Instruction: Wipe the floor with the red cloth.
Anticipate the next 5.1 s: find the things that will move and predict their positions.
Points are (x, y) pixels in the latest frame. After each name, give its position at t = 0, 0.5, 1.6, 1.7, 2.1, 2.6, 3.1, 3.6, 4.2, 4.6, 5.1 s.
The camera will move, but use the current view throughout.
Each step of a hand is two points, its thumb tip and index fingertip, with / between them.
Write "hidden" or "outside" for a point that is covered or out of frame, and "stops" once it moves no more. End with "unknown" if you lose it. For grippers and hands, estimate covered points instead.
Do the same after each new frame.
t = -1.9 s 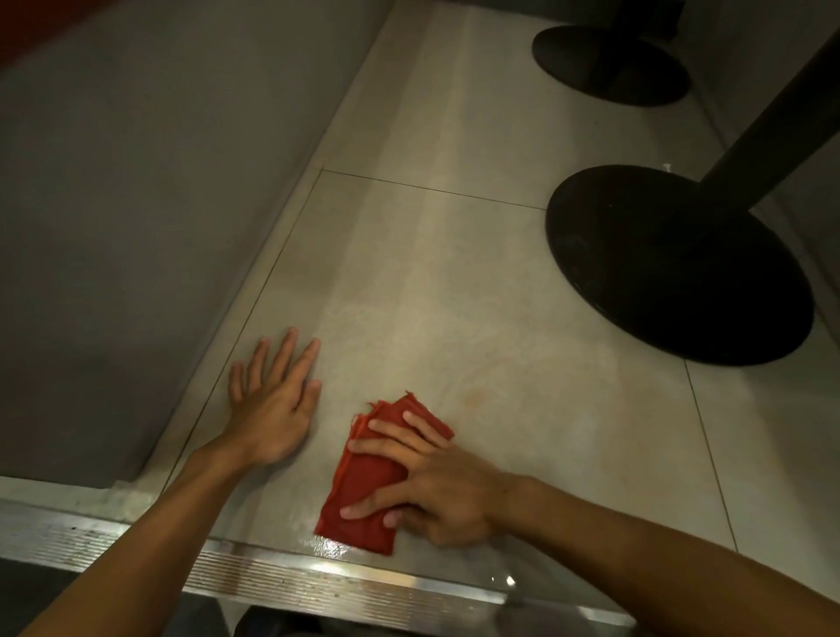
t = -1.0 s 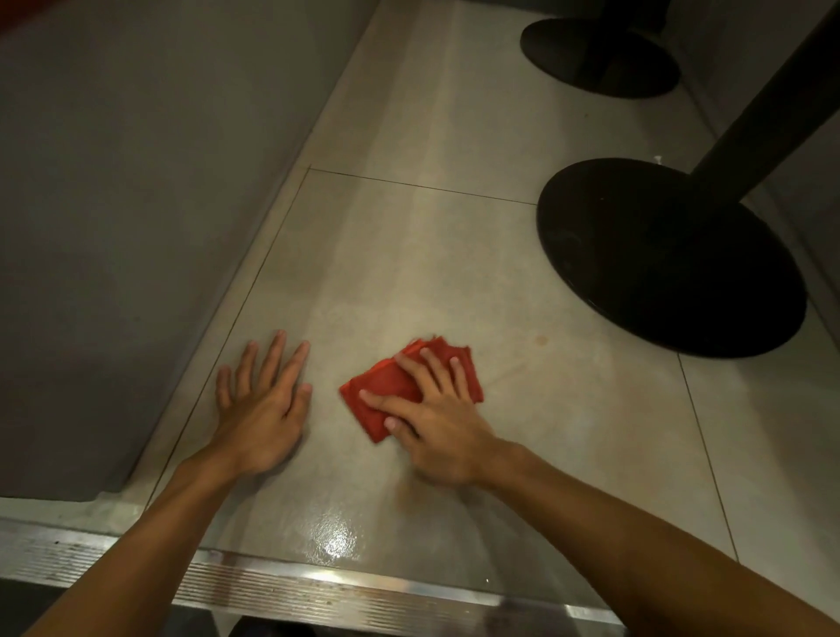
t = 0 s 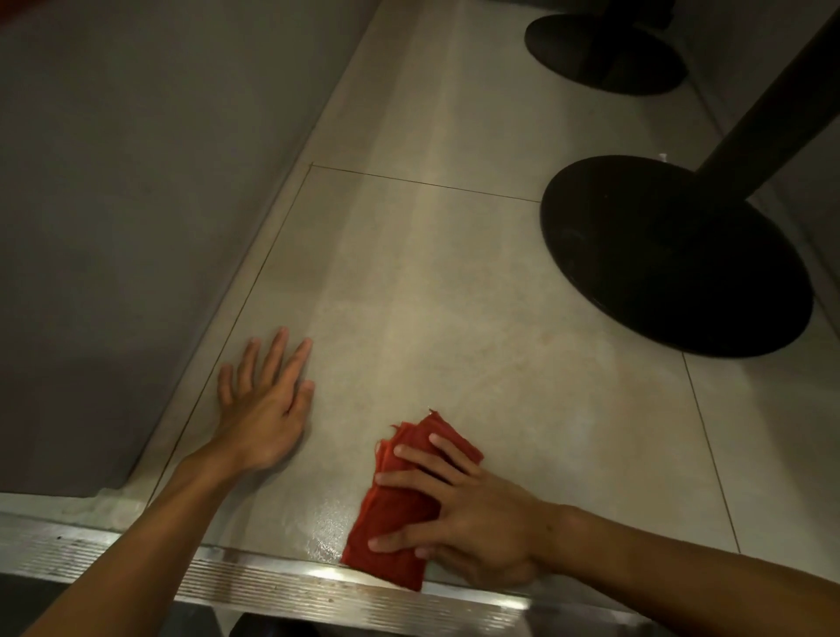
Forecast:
red cloth: (407, 499) (440, 363) (550, 298) (552, 303) (449, 392) (477, 365) (434, 408) (409, 415) (450, 412) (369, 434) (417, 421)
left hand: (308, 381)/(306, 337) (308, 381)/(307, 336) (308, 380)/(306, 337) (307, 381)/(305, 338) (308, 382)/(306, 338) (310, 385)/(306, 342) (311, 384)/(309, 341) (403, 363)/(417, 350) (469, 428)/(474, 404) (402, 438)/(385, 396) (446, 435)/(438, 390)
right hand: (411, 536)/(372, 526) (431, 388)/(406, 366) (525, 303)/(524, 277) (521, 308)/(523, 280) (413, 405)/(407, 362) (456, 377)/(443, 344) (411, 431)/(391, 394) (438, 355)/(418, 355) (577, 417)/(550, 385) (576, 423)/(550, 390) (574, 427)/(549, 390)

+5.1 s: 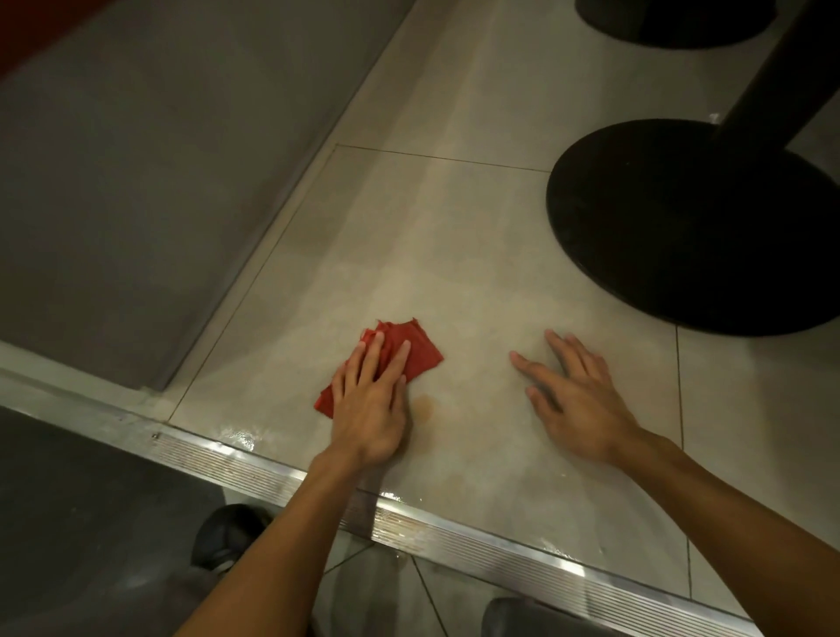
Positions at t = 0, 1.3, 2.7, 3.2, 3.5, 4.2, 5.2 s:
red cloth: (381, 364) (367, 415) (439, 405) (363, 397) (402, 424) (429, 388) (409, 424)
left hand: (402, 377)/(407, 341) (394, 426)/(378, 386) (452, 415)/(471, 409) (373, 409)/(386, 387) (420, 434)/(415, 404) (440, 393)/(447, 382) (439, 437)/(431, 398)

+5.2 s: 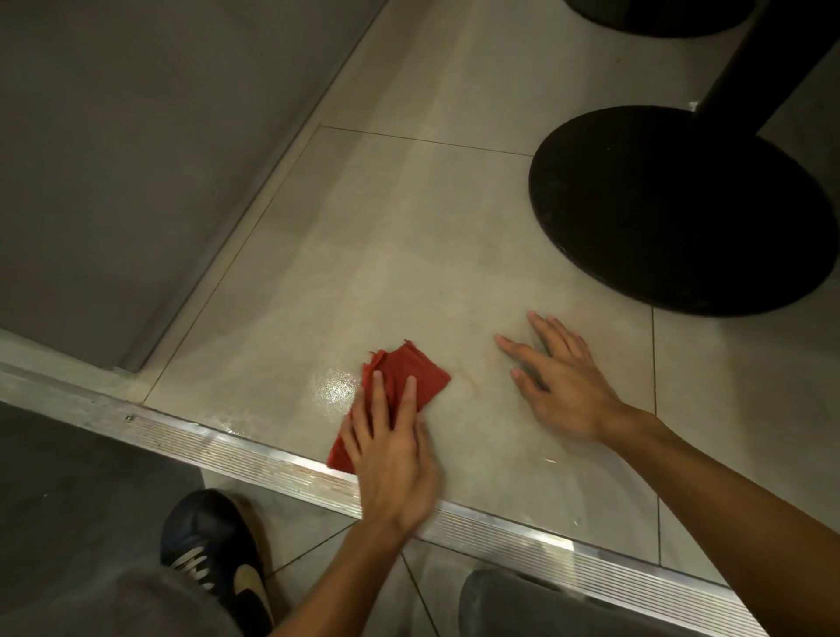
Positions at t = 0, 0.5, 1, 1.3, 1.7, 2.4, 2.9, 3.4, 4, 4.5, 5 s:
red cloth: (388, 402) (429, 356) (419, 391) (450, 370) (409, 413) (465, 401) (506, 310) (515, 275) (535, 267) (551, 275) (528, 255)
left hand: (419, 414)/(411, 377) (445, 385)/(459, 345) (432, 419)/(450, 385) (466, 396)/(485, 372) (417, 442)/(438, 407) (472, 426)/(501, 407) (516, 329)/(536, 316) (528, 290)/(545, 270) (539, 281)/(566, 266) (565, 292)/(586, 277) (531, 268)/(558, 257)
right hand: (516, 368)/(499, 335) (535, 373)/(525, 335) (543, 372)/(533, 337) (564, 381)/(562, 341) (575, 382)/(569, 343) (584, 380)/(580, 344) (610, 372)/(608, 336) (622, 360)/(633, 318) stops

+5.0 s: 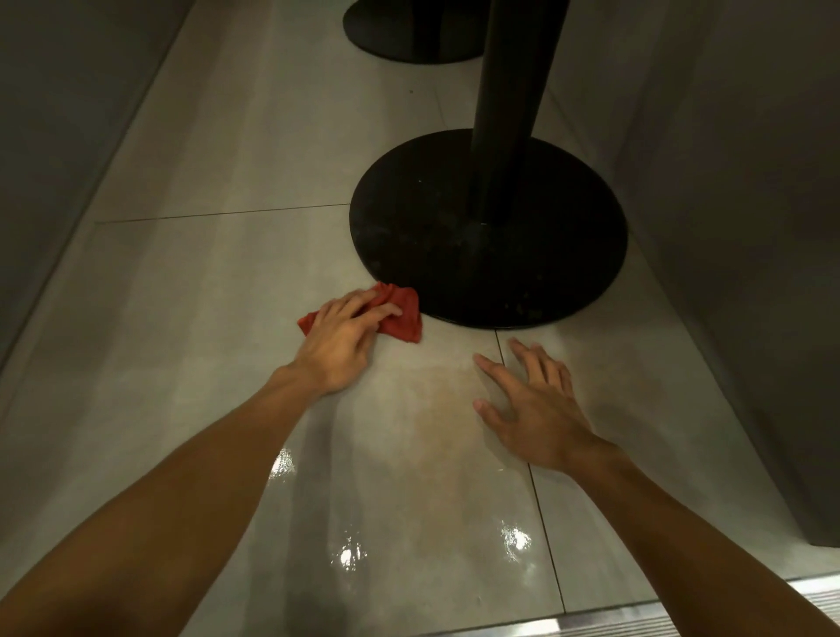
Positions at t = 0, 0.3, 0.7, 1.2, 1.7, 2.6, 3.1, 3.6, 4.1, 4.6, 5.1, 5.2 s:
red cloth: (365, 314) (354, 308) (360, 382) (360, 386) (330, 413) (392, 502) (358, 540) (357, 544) (484, 529) (396, 536) (439, 572) (408, 576)
left hand: (372, 326)/(396, 306) (368, 321)/(386, 299) (370, 399)/(393, 376) (380, 407)/(398, 379) (349, 432)/(363, 397) (400, 541)/(435, 494) (350, 576)/(394, 543) (379, 569)/(388, 513) (483, 567)/(522, 530) (386, 571)/(437, 541) (442, 620)/(490, 597) (407, 626)/(456, 609)
right hand: (481, 400)/(479, 349) (478, 399)/(479, 350) (480, 399)/(479, 349) (481, 399)/(480, 350) (481, 399)/(480, 351) (481, 402)/(480, 354) (483, 403)/(481, 355) (482, 403)/(480, 355) (482, 404)/(481, 357) (500, 406)/(489, 373) (544, 445)/(528, 403) (545, 445)/(528, 403)

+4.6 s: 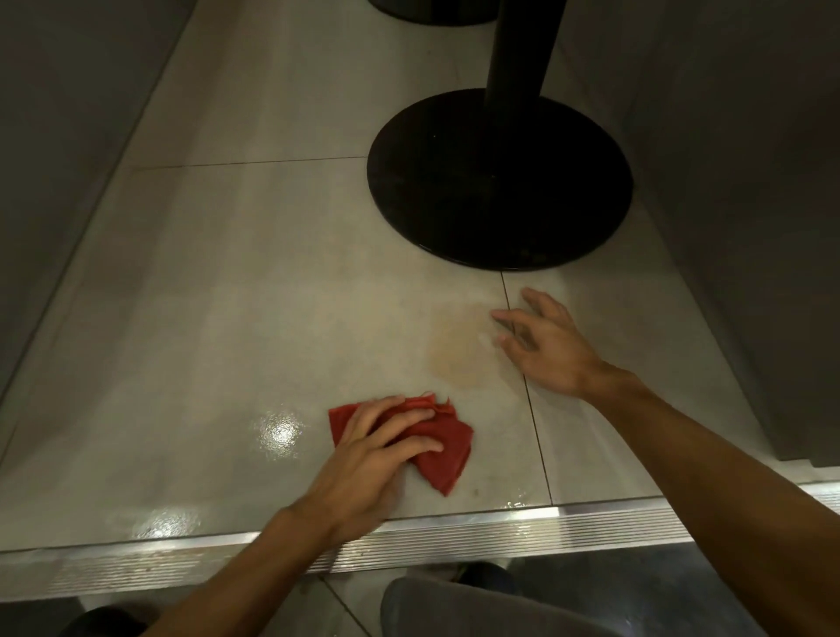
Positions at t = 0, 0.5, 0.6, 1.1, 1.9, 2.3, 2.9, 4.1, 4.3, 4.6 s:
red cloth: (406, 437) (442, 468) (415, 470) (342, 455) (390, 357) (390, 298) (386, 294) (389, 265) (427, 280) (458, 286)
left hand: (395, 466)/(441, 442) (444, 506)/(486, 488) (413, 510)/(456, 495) (365, 486)/(392, 443) (395, 381)/(428, 353) (400, 319)/(427, 298) (401, 308)/(420, 282) (396, 285)/(425, 255) (435, 300)/(467, 271) (456, 301)/(497, 280)
right hand: (502, 335)/(494, 308) (542, 370)/(528, 333) (542, 370)/(529, 334) (543, 370)/(527, 335) (515, 337)/(509, 302) stops

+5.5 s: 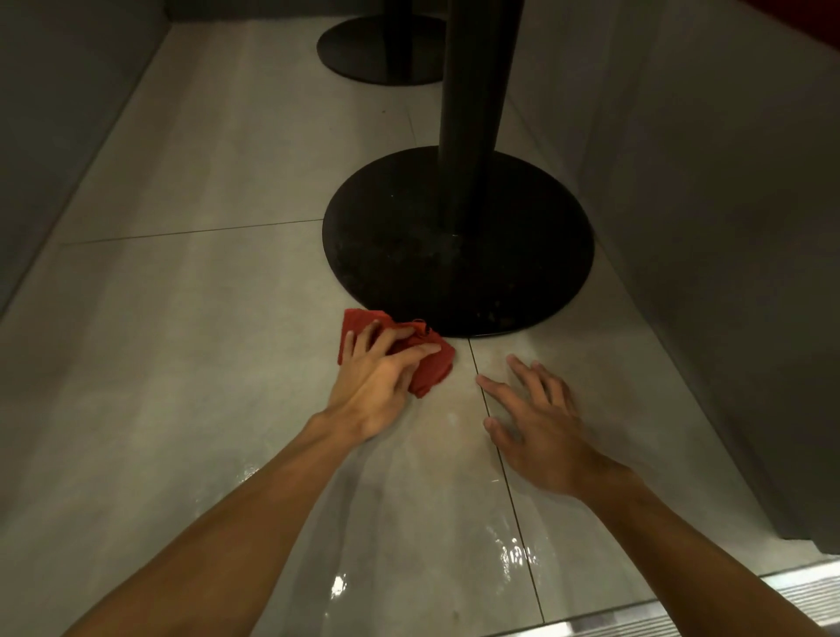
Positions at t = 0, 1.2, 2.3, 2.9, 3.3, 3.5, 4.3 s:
red cloth: (395, 349) (412, 354) (377, 416) (399, 531) (447, 511) (418, 443) (367, 544)
left hand: (415, 363)/(437, 338) (453, 361)/(429, 329) (397, 437)/(392, 391) (427, 584)/(424, 521) (468, 556)/(470, 489) (441, 481)/(442, 418) (396, 586)/(392, 513)
right hand: (492, 418)/(480, 372) (491, 419)/(479, 372) (488, 415)/(478, 371) (488, 415)/(478, 372) (514, 420)/(507, 380) (525, 425)/(515, 382) (527, 425)/(515, 382)

